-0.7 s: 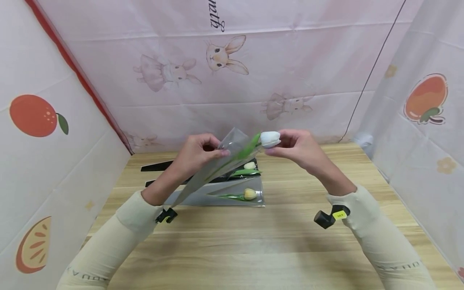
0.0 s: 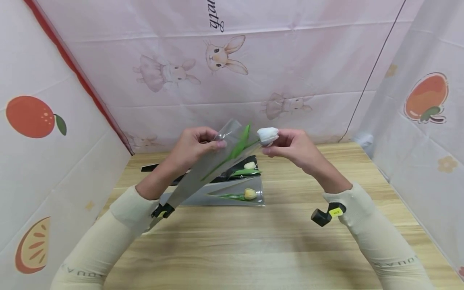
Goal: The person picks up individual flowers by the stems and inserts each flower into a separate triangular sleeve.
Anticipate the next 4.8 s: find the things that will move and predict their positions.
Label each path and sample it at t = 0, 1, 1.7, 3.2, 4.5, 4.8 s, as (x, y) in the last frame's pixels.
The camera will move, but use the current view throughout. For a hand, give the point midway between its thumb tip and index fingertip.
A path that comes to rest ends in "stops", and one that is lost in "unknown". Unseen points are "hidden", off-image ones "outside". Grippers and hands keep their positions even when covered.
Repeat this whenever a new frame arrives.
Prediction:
translucent gray triangular sleeve: (208, 168) (212, 186) (227, 185) (225, 191) (224, 193) (221, 185)
left hand: (221, 145) (229, 149) stops
right hand: (260, 146) (262, 157) (262, 150) (263, 141) (262, 145) (261, 150)

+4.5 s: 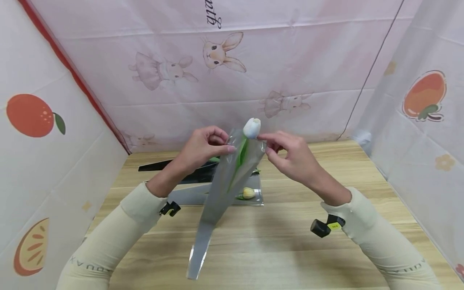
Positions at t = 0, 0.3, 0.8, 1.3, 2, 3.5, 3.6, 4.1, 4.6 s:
white tulip with green stem: (241, 156) (241, 157) (243, 157) (244, 153) (241, 158) (226, 165) (226, 167) (222, 187) (218, 207)
translucent gray triangular sleeve: (220, 193) (218, 185) (221, 185) (220, 190) (214, 192) (209, 170) (209, 174) (204, 190) (199, 207)
left hand: (228, 146) (227, 146) (227, 145) (226, 145) (228, 138) (233, 144) (233, 147) (231, 171) (232, 192)
right hand: (259, 145) (259, 150) (257, 149) (262, 135) (262, 136) (253, 154) (253, 156) (263, 167) (275, 173)

